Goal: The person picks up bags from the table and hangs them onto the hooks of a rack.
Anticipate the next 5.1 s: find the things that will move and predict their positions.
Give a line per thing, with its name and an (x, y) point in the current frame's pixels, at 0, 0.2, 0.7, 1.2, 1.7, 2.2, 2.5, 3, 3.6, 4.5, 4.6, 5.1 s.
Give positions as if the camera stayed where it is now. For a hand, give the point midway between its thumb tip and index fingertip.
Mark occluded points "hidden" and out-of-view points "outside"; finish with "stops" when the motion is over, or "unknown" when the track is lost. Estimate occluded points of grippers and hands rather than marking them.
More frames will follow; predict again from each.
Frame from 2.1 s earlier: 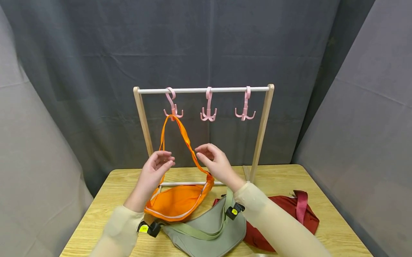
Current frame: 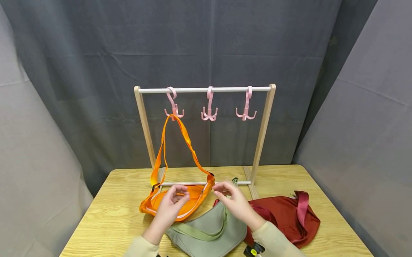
left hand: (196, 191) (197, 194) (199, 200) (202, 206) (207, 215) (210, 225) (209, 227) (210, 232) (212, 234) (211, 236) (210, 236) (210, 233)
right hand: (219, 189) (219, 192) (219, 201) (220, 211) (221, 221) (222, 229) (222, 230) (225, 231) (225, 232) (224, 228) stops

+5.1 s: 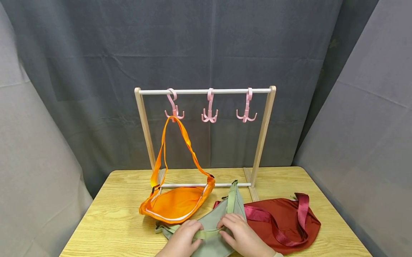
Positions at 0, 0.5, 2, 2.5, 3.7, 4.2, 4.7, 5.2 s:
left hand: (210, 235) (210, 233) (209, 230) (208, 229) (206, 225) (205, 221) (205, 217) (205, 216)
right hand: (224, 228) (224, 227) (227, 220) (227, 218) (228, 214) (229, 211) (230, 209) (229, 207)

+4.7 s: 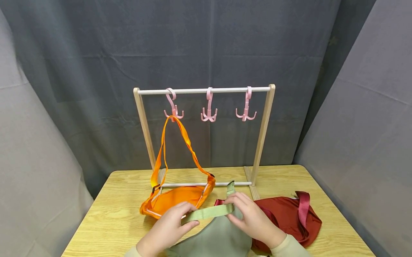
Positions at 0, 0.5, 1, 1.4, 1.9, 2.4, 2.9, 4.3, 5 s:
sage green crossbody bag: (216, 241) (216, 240) (216, 240) (216, 239) (216, 239) (216, 238) (215, 238) (218, 232) (219, 231)
left hand: (206, 216) (205, 215) (205, 213) (205, 212) (205, 211) (205, 208) (205, 204) (207, 184) (208, 180)
right hand: (230, 208) (230, 206) (229, 205) (229, 204) (228, 202) (227, 199) (225, 198) (226, 174) (227, 171)

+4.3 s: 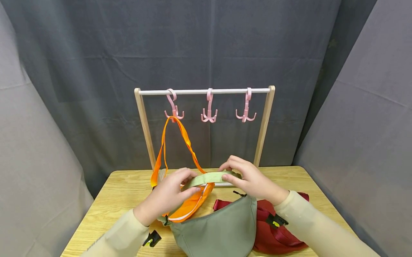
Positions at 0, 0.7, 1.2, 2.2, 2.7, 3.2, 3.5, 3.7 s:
sage green crossbody bag: (218, 232) (219, 230) (220, 229) (216, 227) (209, 219) (208, 218) (205, 210) (204, 210)
left hand: (207, 185) (207, 180) (207, 176) (203, 164) (202, 156) (200, 149) (200, 145) (200, 141)
right hand: (226, 174) (226, 172) (227, 168) (228, 161) (225, 149) (228, 144) (228, 140) (227, 137)

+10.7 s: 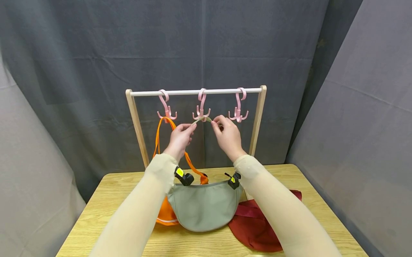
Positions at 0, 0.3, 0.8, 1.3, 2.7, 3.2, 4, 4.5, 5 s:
left hand: (201, 125) (202, 126) (202, 127) (202, 126) (202, 150) (203, 159) (207, 173) (209, 180) (211, 190)
right hand: (218, 123) (218, 123) (218, 125) (218, 125) (217, 147) (220, 158) (225, 172) (227, 180) (226, 187)

